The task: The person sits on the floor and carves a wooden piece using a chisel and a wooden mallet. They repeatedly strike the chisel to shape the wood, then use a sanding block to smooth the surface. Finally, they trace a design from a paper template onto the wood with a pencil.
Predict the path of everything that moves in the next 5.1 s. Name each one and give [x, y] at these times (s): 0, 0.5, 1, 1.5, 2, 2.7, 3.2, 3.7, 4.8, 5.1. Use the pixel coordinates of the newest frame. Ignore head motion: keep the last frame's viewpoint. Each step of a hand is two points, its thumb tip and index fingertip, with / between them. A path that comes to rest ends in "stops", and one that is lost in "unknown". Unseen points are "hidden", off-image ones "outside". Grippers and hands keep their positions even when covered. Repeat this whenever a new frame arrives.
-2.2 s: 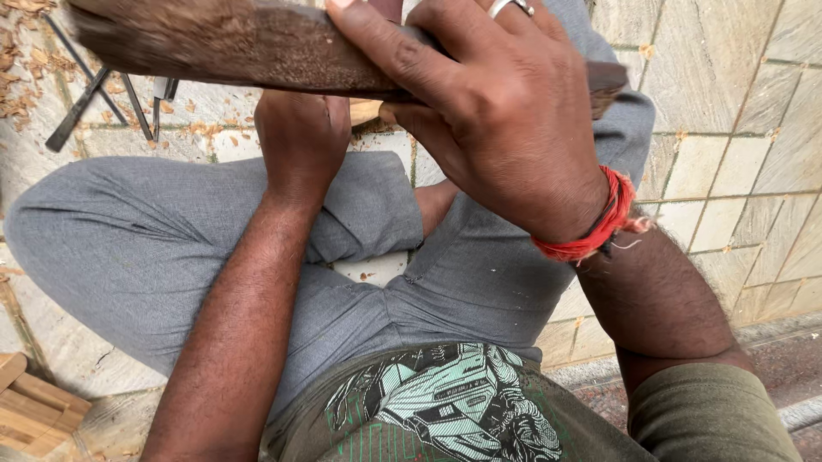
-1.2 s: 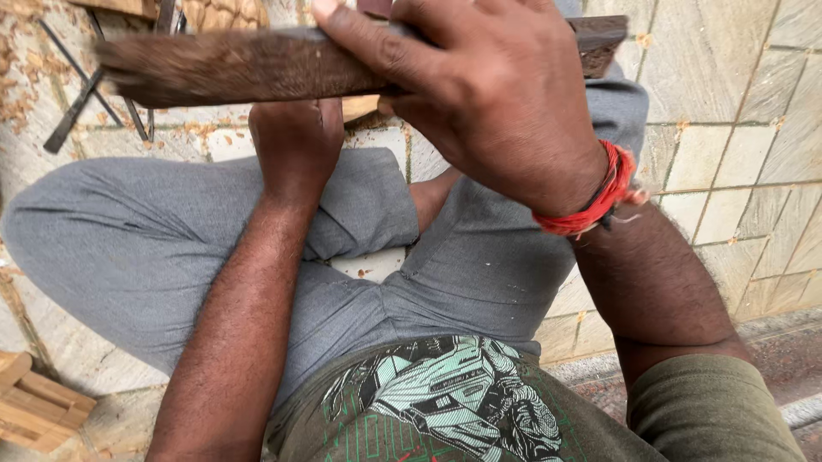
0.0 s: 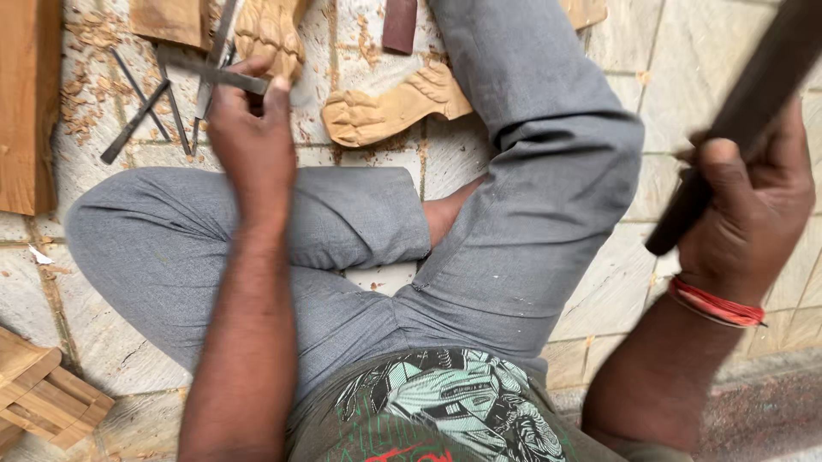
dark wooden mallet stick: [742, 115] [635, 240] [623, 246] [610, 232] [613, 222] [615, 205] [646, 193] hidden [695, 176] [695, 176]
flat steel chisel: [218, 76] [284, 119] [275, 99] stops
wooden paw leg with feather carving: [398, 103] [398, 103] [399, 95] [384, 53] outside stops
wooden paw leg with smooth knee: [270, 28] [270, 28] [270, 28] [270, 28] [270, 28] outside outside outside [413, 26] [397, 40]
left hand: [284, 83]/[275, 68] [252, 138]/[255, 136] [365, 142]/[345, 74] [364, 132]/[312, 87] [420, 135]/[429, 112] outside outside outside [404, 43]/outside outside
right hand: [697, 146]/[754, 93] [601, 259]/[649, 253] [588, 257]/[635, 250] [578, 238]/[624, 230] [580, 231]/[628, 227] [580, 222]/[623, 222] [570, 166]/[608, 156] [666, 62]/[691, 28] outside outside

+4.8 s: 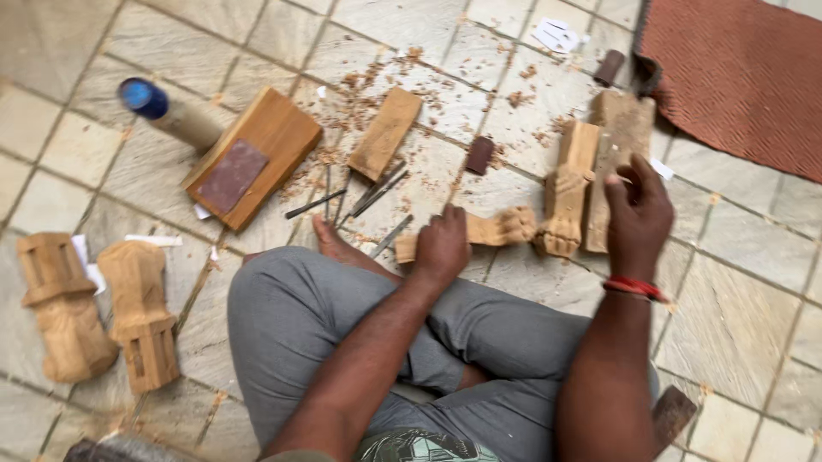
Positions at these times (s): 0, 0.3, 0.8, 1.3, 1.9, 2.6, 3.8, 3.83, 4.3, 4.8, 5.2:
wooden paw leg with smooth knee: [470, 232] [451, 241] stops
small rectangular wooden block: [384, 133] [384, 133] [375, 126] [428, 151] [439, 157] [440, 179] stops
thick wooden board with sandpaper: [253, 159] [253, 159] [253, 159] [221, 163] [163, 205] [169, 294] [211, 280] stops
white paper template with curved lines: hidden hidden hidden hidden hidden [198, 197] [220, 187] [221, 186] [211, 185] [393, 239] [459, 267]
black and silver pencil: hidden hidden hidden hidden [242, 161] [242, 161] [521, 228] [514, 231] [538, 240] [515, 256] [495, 270]
left hand: [461, 239]/[457, 214] [431, 205]/[399, 171] [232, 257]/[224, 245] [255, 231]/[187, 177] [214, 285]/[145, 234] [241, 364]/[173, 328] [232, 213]/[199, 202] [233, 210]/[199, 197] [226, 202]/[209, 197] [353, 236]/[370, 224] [417, 286]/[428, 277]
right hand: [608, 183]/[630, 163] [591, 204]/[605, 186] [366, 138]/[424, 110] [413, 172]/[448, 137] [425, 177]/[453, 143] [278, 182]/[266, 172] [534, 224]/[528, 218] [524, 227]/[522, 221] [535, 237]/[541, 236] [478, 246]/[458, 257] [471, 273]/[479, 251]

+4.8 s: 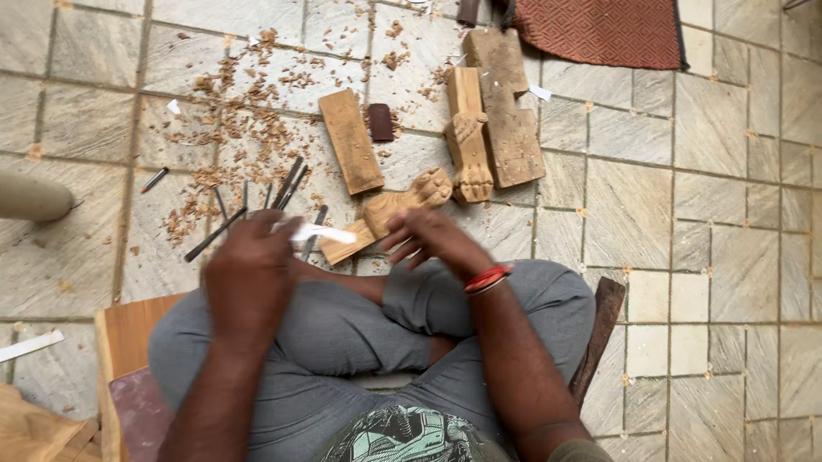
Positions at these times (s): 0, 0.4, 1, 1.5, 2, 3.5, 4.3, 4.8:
wooden paw leg with smooth knee: [385, 213] [385, 213] [385, 213] [385, 213] [385, 213] [385, 213] [385, 213] [399, 198]
white paper template with curved lines: [321, 234] [396, 234] [462, 221] [380, 209] [377, 208] [367, 209] [365, 209] [382, 212]
black and silver pencil: [446, 204] [432, 225] [487, 218] [408, 191] [400, 191] [383, 201] [380, 200] [389, 194]
left hand: [277, 245]/[290, 227] [364, 270]/[370, 257] [447, 336]/[433, 311] [486, 341]/[469, 285] [405, 262]/[381, 231] [404, 253]/[379, 226] [406, 256]/[373, 220] [373, 211]/[376, 206]
right hand: [408, 209]/[393, 224] [410, 234]/[410, 210] [467, 217]/[469, 198] [390, 201]/[390, 185] [382, 202]/[386, 184] [381, 220]/[381, 192] [385, 218]/[378, 191] [385, 206]/[382, 194]

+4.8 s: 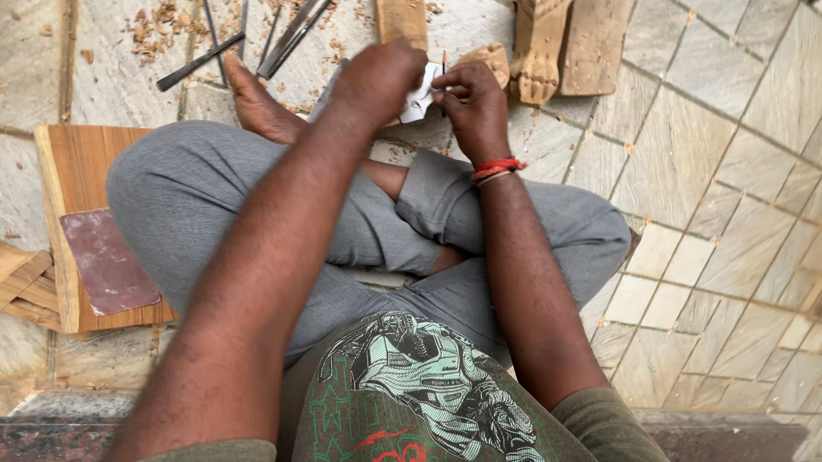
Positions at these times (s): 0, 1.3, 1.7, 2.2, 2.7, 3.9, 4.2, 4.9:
wooden paw leg with smooth knee: [443, 80] [417, 84] stops
white paper template with curved lines: [421, 92] [420, 78] [420, 74] [420, 75] [418, 72] [421, 74] stops
black and silver pencil: [444, 71] [448, 82] [446, 80] [444, 87] [440, 84] [446, 90] [447, 90] [447, 58]
left hand: [404, 85]/[411, 81] [402, 122]/[403, 107] [403, 114]/[404, 102] [419, 140]/[413, 96] [430, 142]/[415, 94] [442, 139]/[412, 87] [439, 138]/[416, 89] [430, 131]/[422, 94]
right hand: [428, 86]/[430, 67] [438, 92]/[434, 54] [441, 93]/[441, 58] [439, 96]/[439, 64] [442, 94]/[440, 69] [446, 93]/[444, 71] [446, 93]/[444, 72] [440, 55]/[438, 44]

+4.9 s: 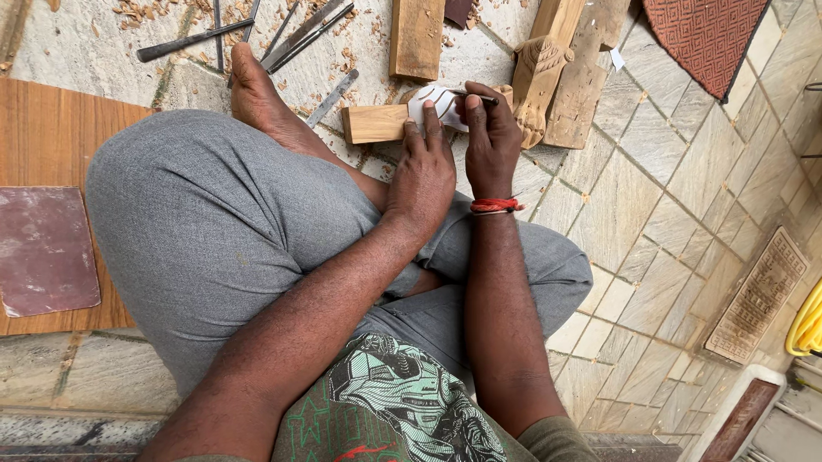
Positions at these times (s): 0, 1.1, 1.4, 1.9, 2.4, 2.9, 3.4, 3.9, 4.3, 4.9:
black and silver pencil: [474, 96] [446, 84] [451, 82] [455, 92] [460, 86] [457, 95] [484, 86] [471, 100] [486, 87] [478, 98]
right hand: [470, 93]/[466, 81] [441, 69]/[443, 70] [443, 69]/[444, 71] [456, 81]/[449, 84] [455, 73]/[451, 75] [452, 73]/[449, 76] [479, 69]/[466, 72] [463, 81]/[457, 85] [480, 70]/[471, 70] [474, 81]/[464, 86]

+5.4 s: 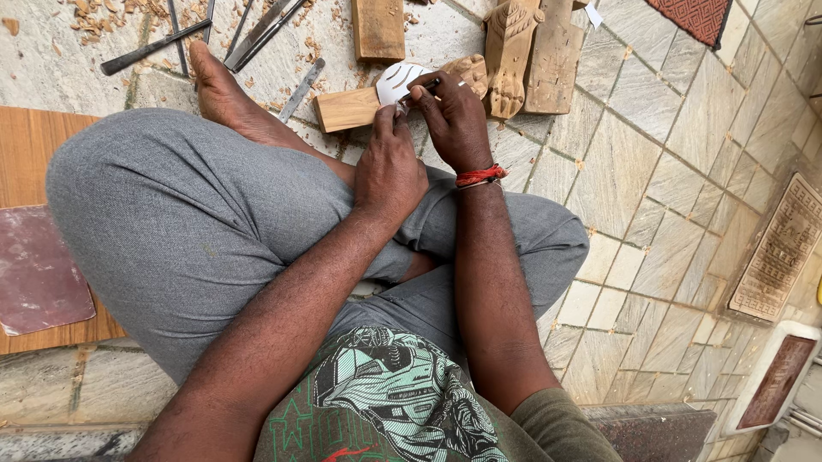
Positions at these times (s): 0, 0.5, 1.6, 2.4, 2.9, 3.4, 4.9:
wooden paw leg with smooth knee: [401, 94] [401, 94] [410, 84] [393, 155] [412, 114] [399, 121] [404, 126]
white paper template with curved lines: [401, 83] [399, 81] [480, 156] [468, 139] stops
black and silver pencil: [420, 91] [419, 90] hidden hidden hidden [449, 209] [443, 187]
left hand: [412, 157]/[394, 114] [409, 155]/[392, 114] [365, 114]/[345, 77] [381, 182]/[433, 129] [429, 42]/outside [398, 3]/outside [394, 22]/[397, 3]
right hand: [411, 81]/[412, 82] [407, 80]/[409, 80] [504, 151]/[502, 131] [392, 197]/[421, 139] [440, 198]/[468, 164] [510, 199]/[467, 221] [412, 169]/[423, 167]

